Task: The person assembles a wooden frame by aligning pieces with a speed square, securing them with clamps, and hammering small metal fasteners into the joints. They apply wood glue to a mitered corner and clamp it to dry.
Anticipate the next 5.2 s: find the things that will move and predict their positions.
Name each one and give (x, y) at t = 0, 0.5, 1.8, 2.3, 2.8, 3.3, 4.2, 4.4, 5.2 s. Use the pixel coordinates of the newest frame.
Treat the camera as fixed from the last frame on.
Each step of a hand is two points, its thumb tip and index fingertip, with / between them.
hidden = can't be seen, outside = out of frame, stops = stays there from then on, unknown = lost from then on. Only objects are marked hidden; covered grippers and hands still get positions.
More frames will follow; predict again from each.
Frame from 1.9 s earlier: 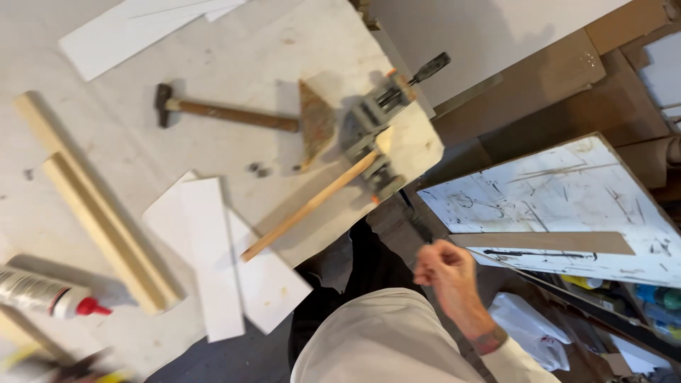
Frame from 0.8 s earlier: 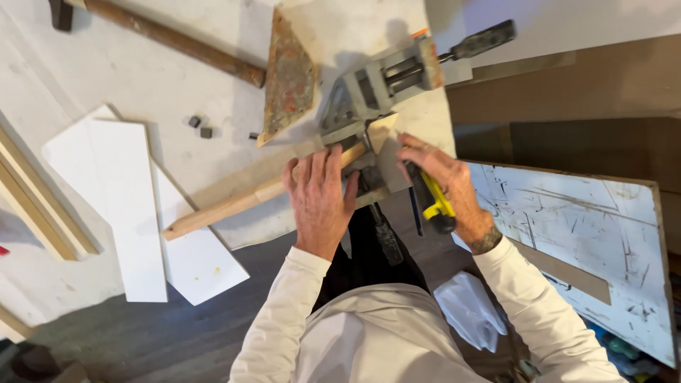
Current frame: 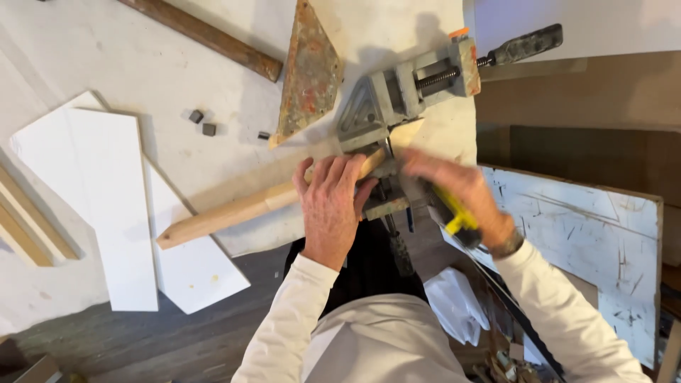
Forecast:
yellow and black utility knife: (451, 211) (448, 189) (171, 370) outside outside stops
shorter pale wooden strip: (16, 229) (16, 229) (16, 229) (16, 229) (16, 229) outside (294, 113) (407, 244) outside
longer pale wooden strip: (23, 204) (23, 204) (23, 204) (23, 204) (23, 204) (23, 204) (23, 204) outside outside
left hand: (376, 180)/(364, 159) (376, 183)/(363, 161) outside outside outside (19, 177)/outside (6, 147)/outside (14, 95)/outside outside
right hand: (410, 183)/(402, 165) (416, 164)/(407, 152) outside outside outside outside/(3, 201) (407, 281)/(419, 226) (495, 291)/(516, 242) outside

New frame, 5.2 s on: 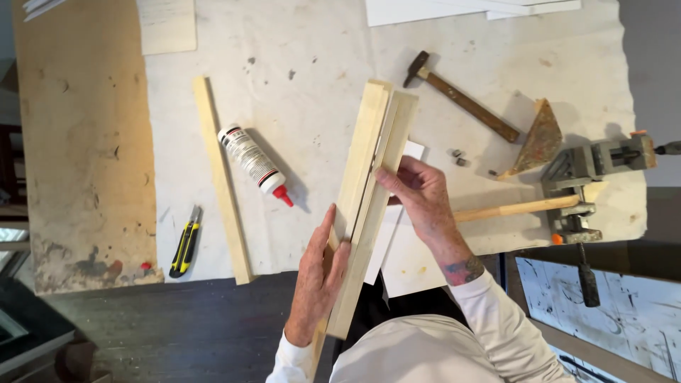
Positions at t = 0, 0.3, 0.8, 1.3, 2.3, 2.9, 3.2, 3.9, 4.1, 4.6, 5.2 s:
shorter pale wooden strip: (375, 216) (351, 239) (333, 247) (317, 291) (306, 298) (307, 302) (314, 298) (323, 312) (322, 312) (321, 314) (290, 327)
longer pale wooden strip: (347, 207) (327, 237) (305, 240) (289, 287) (278, 294) (281, 296) (290, 289) (296, 302) (295, 302) (294, 303) (265, 324)
left hand: (344, 246)/(331, 207) (325, 272)/(312, 237) (342, 274)/(306, 238) (334, 314)/(296, 286) (324, 323)/(287, 301) (324, 328)/(290, 303) (341, 303)/(299, 276) (347, 316)/(307, 289) (347, 316)/(308, 290) (344, 318)/(307, 293) (308, 341)/(270, 311)
right hand: (380, 176)/(384, 180) (345, 202)/(350, 189) (323, 237)/(326, 212) (309, 253)/(317, 244) (296, 264)/(311, 256) (298, 263)/(315, 260) (302, 267)/(322, 268) (315, 280)/(330, 276) (315, 280)/(331, 278) (313, 283)/(331, 280) (316, 233)/(322, 234)

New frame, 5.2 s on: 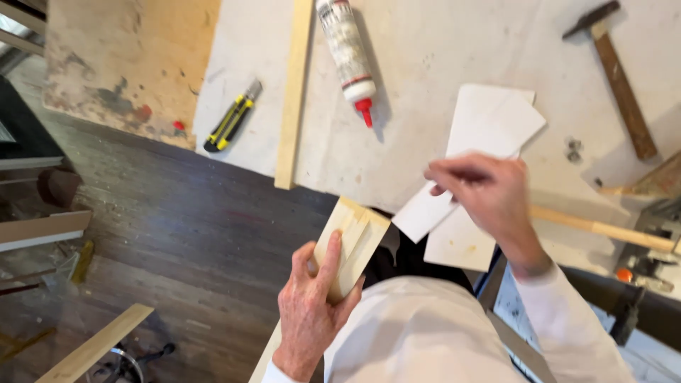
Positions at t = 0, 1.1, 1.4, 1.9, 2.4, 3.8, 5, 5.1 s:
white glue bottle with red nozzle: (346, 51) (499, 128) (491, 159) (504, 181) (533, 200) (536, 204) (536, 189) (538, 188)
shorter pale wooden strip: (355, 262) (360, 290) (360, 310) (360, 317) (360, 315) (362, 312) stops
longer pale wooden strip: (325, 247) (336, 262) (333, 278) (334, 284) (334, 284) (336, 281) (340, 276) (341, 276)
left hand: (362, 279)/(336, 235) (362, 296)/(352, 258) (365, 311)/(354, 270) (367, 320)/(356, 276) (368, 318)/(358, 275) (367, 315)/(358, 273) (370, 314)/(363, 271) (369, 312)/(363, 270)
right hand: (427, 172)/(432, 176) (523, 119)/(463, 77) (519, 148)/(462, 98) (534, 165)/(468, 141) (588, 216)/(490, 132) (605, 200)/(511, 141) (622, 169)/(512, 147) (621, 170)/(510, 142)

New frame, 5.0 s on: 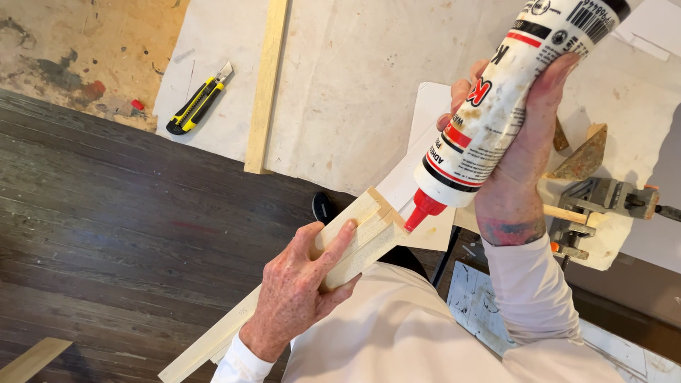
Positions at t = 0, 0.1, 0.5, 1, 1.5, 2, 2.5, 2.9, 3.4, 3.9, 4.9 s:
white glue bottle with red nozzle: (511, 98) (512, 99) (574, 85) (471, 123) (487, 80) (484, 85) (471, 81) (401, 44) (338, 15) (345, 19) (345, 19)
shorter pale wooden strip: (351, 266) (352, 266) (345, 259) (326, 261) (339, 252) (340, 255) (343, 262) (336, 266) (302, 268) (303, 263) (342, 293)
longer pale wooden strip: (326, 236) (326, 237) (323, 230) (303, 238) (315, 225) (319, 226) (321, 233) (313, 240) (273, 249) (280, 236) (324, 255)
left hand: (354, 274)/(349, 227) (353, 274)/(349, 227) (350, 265)/(346, 219) (331, 264)/(321, 216) (344, 260)/(338, 215) (347, 261)/(344, 217) (346, 268)/(346, 224) (341, 273)/(337, 226) (312, 280)/(290, 234) (312, 278)/(296, 224) (348, 306)/(357, 251)
right hand: (569, 76)/(485, 83) (569, 79)/(483, 81) (674, 72)/(607, 21) (481, 108)/(463, 91) (534, 49)/(469, 53) (536, 53)/(471, 67) (528, 37)/(469, 42) (446, 4)/(393, 7) (324, 10)/outside (351, 71)/(363, 42) (477, 280)/(403, 240)

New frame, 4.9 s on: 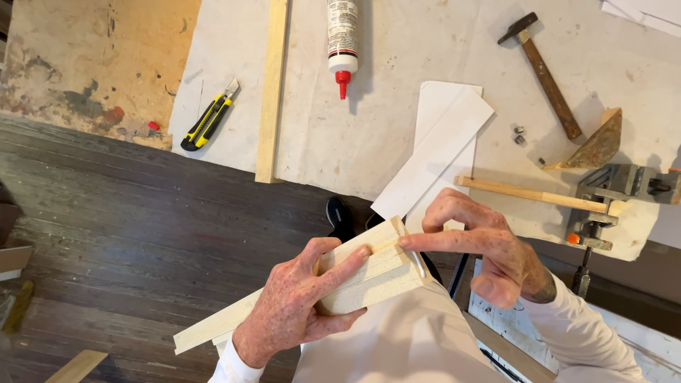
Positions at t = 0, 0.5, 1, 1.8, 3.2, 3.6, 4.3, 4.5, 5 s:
longer pale wooden strip: (332, 259) (333, 265) (330, 261) (327, 257) (325, 249) stops
left hand: (358, 308)/(363, 253) (361, 315)/(364, 257) (359, 312)/(362, 255) (357, 308)/(359, 249) (351, 287)/(355, 239) (354, 286)/(355, 239) (350, 287)/(353, 238) (349, 286)/(354, 238) (354, 288)/(353, 240)
right hand: (478, 275)/(405, 239) (484, 270)/(404, 220) (478, 263)/(397, 206) (490, 261)/(409, 214) (484, 310)/(399, 236) (459, 307)/(396, 239) (472, 315)/(401, 243) (486, 284)/(411, 227) (513, 267)/(411, 232)

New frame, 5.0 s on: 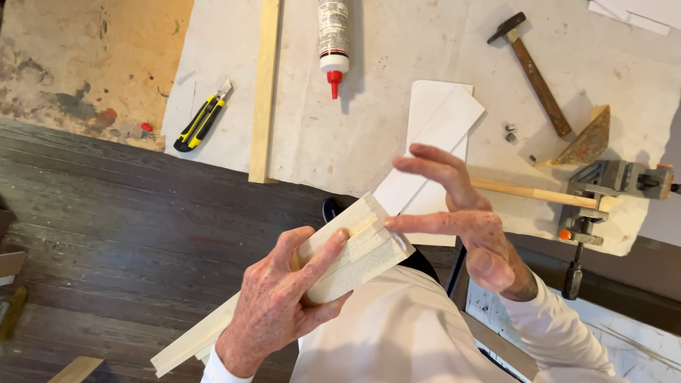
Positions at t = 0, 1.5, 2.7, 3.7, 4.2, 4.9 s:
right hand: (489, 260)/(394, 229) (507, 246)/(410, 242) (485, 226)/(385, 204) (482, 265)/(379, 224) (484, 273)/(391, 233) (488, 257)/(382, 206)

